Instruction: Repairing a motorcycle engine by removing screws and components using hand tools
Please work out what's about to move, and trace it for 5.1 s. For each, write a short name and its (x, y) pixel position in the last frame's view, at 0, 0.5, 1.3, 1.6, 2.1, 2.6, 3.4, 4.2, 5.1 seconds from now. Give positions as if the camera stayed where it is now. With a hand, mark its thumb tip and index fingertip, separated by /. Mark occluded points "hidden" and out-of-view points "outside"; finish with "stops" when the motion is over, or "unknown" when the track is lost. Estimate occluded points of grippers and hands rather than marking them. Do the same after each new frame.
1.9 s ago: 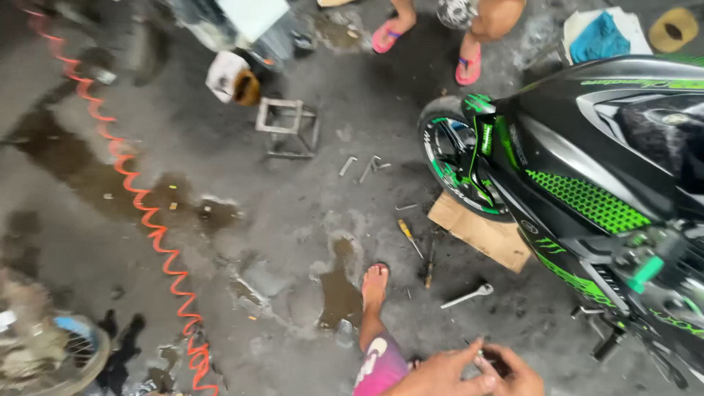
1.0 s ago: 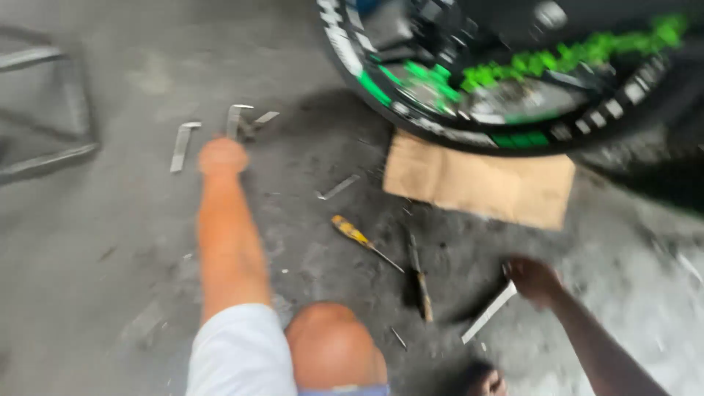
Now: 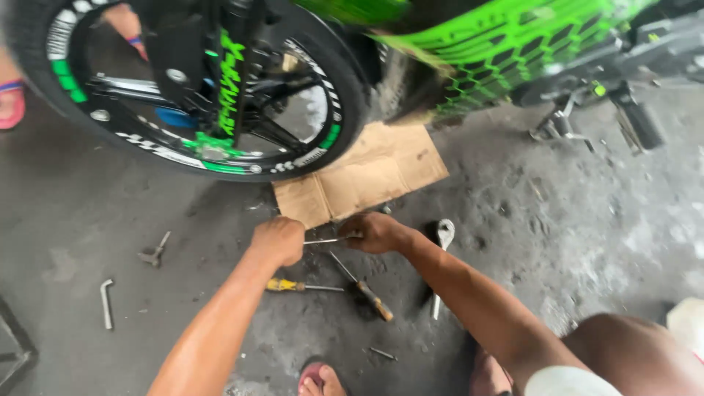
long silver hex key: (328, 240) (341, 258) (368, 264) (373, 257) stops
small silver bolt: (386, 209) (386, 209) (386, 209) (380, 211) (368, 216) (347, 224) hidden hidden hidden
left hand: (295, 242)/(294, 241) (322, 265)/(320, 267) (229, 245)/(226, 240) (224, 245)/(215, 248) outside/(10, 154) (23, 217)/(41, 226) (62, 178)/(49, 180) (177, 202)/(167, 199) (175, 261)/(171, 266)
right hand: (345, 242)/(338, 234) (338, 264)/(350, 257) (383, 242)/(385, 240) (379, 224)/(376, 219) (310, 217)/(305, 213) (344, 238)/(328, 218) (325, 258)/(325, 234) (372, 243)/(363, 230) (385, 213)/(382, 211)

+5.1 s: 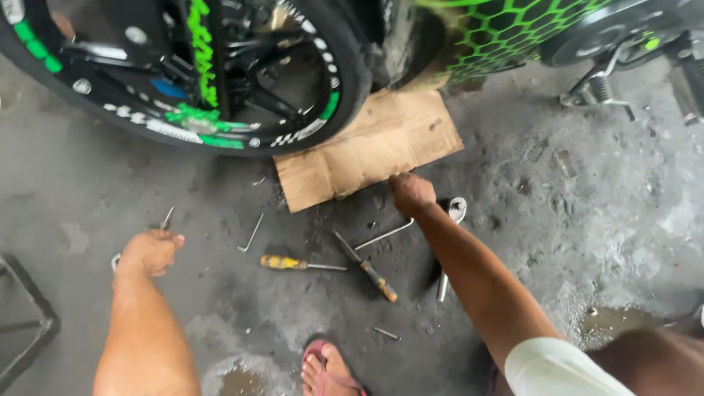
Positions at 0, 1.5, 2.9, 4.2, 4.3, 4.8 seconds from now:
black lower fairing panel: hidden (454, 87) (425, 102) (462, 95) (465, 94) (465, 87)
left hand: (182, 238)/(178, 242) (381, 157)/(370, 143) (423, 121)/(417, 90) (462, 100)/(458, 81) (476, 102)/(469, 81) (437, 91)/(441, 90)
right hand: (397, 189)/(393, 186) (398, 149)/(398, 152) (436, 110)/(447, 104) (486, 100)/(498, 99) (498, 99)/(510, 98) (521, 87)/(529, 72)

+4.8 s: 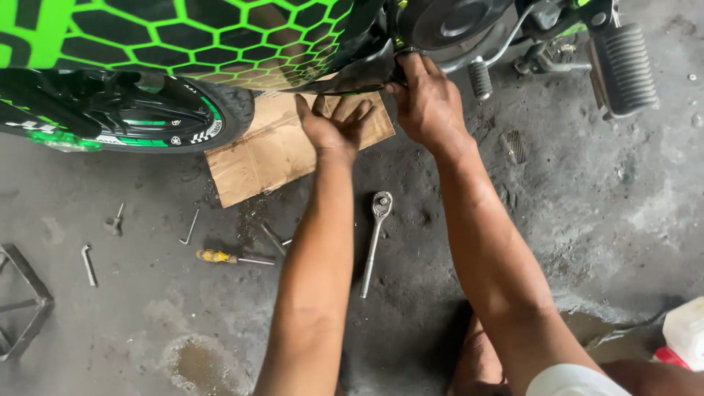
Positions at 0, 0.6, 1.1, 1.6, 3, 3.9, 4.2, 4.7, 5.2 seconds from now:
black lower fairing panel: (357, 77) (352, 72) (380, 64) (385, 65) hidden (325, 78) (327, 76) (327, 61) (338, 101)
left hand: (297, 95)/(325, 85) (308, 94)/(325, 84) (303, 89)/(323, 76) (312, 89)/(326, 79) (325, 98)/(330, 109) (324, 91)/(344, 88) (326, 90)/(351, 88) (316, 83)/(339, 87) (291, 102)/(306, 101)
right hand: (390, 84)/(400, 65) (376, 82)/(395, 59) (352, 84)/(381, 57) (362, 86)/(389, 69) (352, 108)/(356, 116) (383, 122)/(379, 129) (373, 100)/(367, 113) (361, 86)/(363, 81) (348, 105)/(355, 104)

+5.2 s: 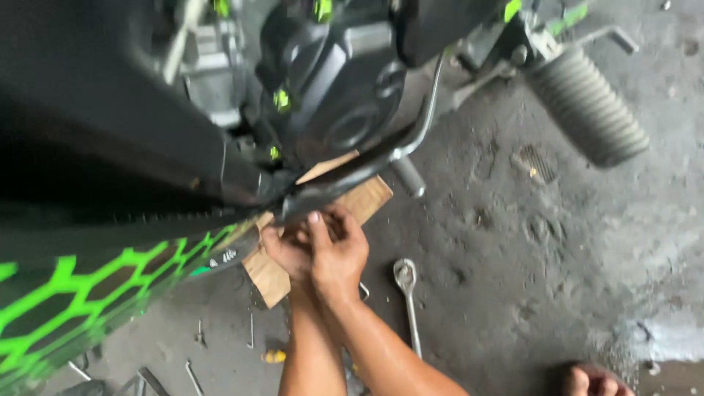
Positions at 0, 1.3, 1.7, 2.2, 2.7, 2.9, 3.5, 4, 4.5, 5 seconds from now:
long silver hex key: (364, 291) (364, 291) (364, 291) (351, 311) (370, 221) (355, 225) (345, 215) (339, 205) (343, 207) (348, 227)
black lower fairing panel: (319, 192) (290, 204) (298, 184) (286, 195) hidden hidden hidden (278, 207) (283, 205) (281, 201)
left hand: (271, 219)/(287, 208) (261, 185)/(282, 184) (289, 204)/(297, 199) (304, 214)/(310, 202) (314, 241)/(319, 246) (307, 242)/(308, 253) (291, 220)/(282, 251) (298, 206)/(304, 195) (297, 205)/(307, 198) (306, 205)/(313, 199)
right hand: (312, 215)/(323, 205) (300, 192)/(301, 194) (306, 196)/(308, 195) (353, 316)/(351, 311) (361, 280)/(366, 273) (344, 280)/(346, 275) (334, 274)/(338, 270) (336, 271)/(336, 268) (335, 264)/(339, 267) (348, 281)/(357, 257)

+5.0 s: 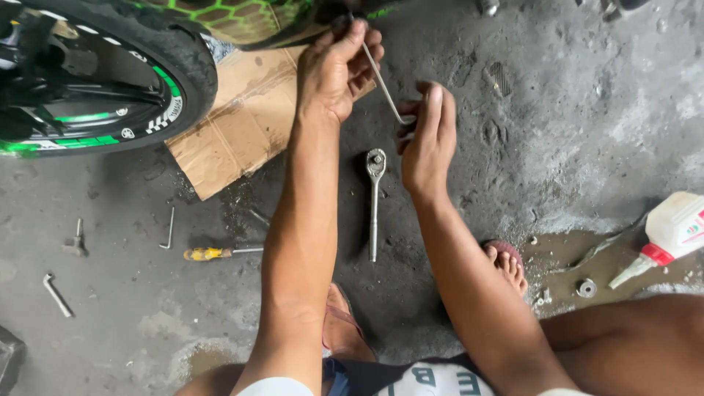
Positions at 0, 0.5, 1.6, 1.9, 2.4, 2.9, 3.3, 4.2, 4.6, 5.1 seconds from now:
long silver hex key: (381, 80) (377, 82) (381, 78) (377, 72) (364, 78) (363, 63) (370, 59) (373, 62) (376, 66) (373, 56)
black lower fairing panel: (332, 18) outside outside outside outside (349, 7) outside outside stops
left hand: (365, 28)/(369, 27) (371, 6)/(375, 16) (362, 11)/(369, 8) (368, 11)/(374, 8) (360, 14)/(368, 11) (309, 36)/(329, 31) (349, 14)/(359, 14) (347, 11)/(362, 8) (346, 3)/(365, 5) (346, 5)/(363, 4)
right hand: (429, 93)/(419, 89) (387, 116)/(394, 109) (401, 105)/(410, 108) (397, 106)/(388, 124) (392, 116)/(388, 117) (400, 109)/(392, 109) (409, 101)/(398, 108) (398, 107)/(378, 103) (405, 106)/(387, 122) (400, 103)/(387, 127)

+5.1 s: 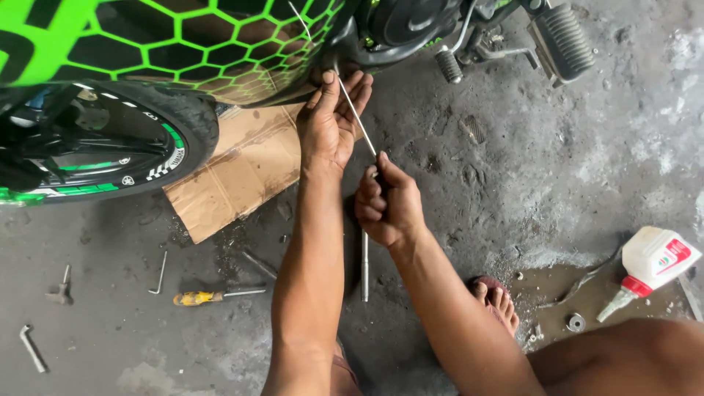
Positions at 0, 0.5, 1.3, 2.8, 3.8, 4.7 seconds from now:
long silver hex key: (356, 116) (359, 119) (360, 119) (356, 132) (361, 128) (354, 131)
right hand: (381, 153)/(371, 175) (373, 158)/(389, 160) (383, 155)/(384, 165) (385, 156)/(376, 168) (387, 152)/(384, 166) (369, 162)/(377, 177)

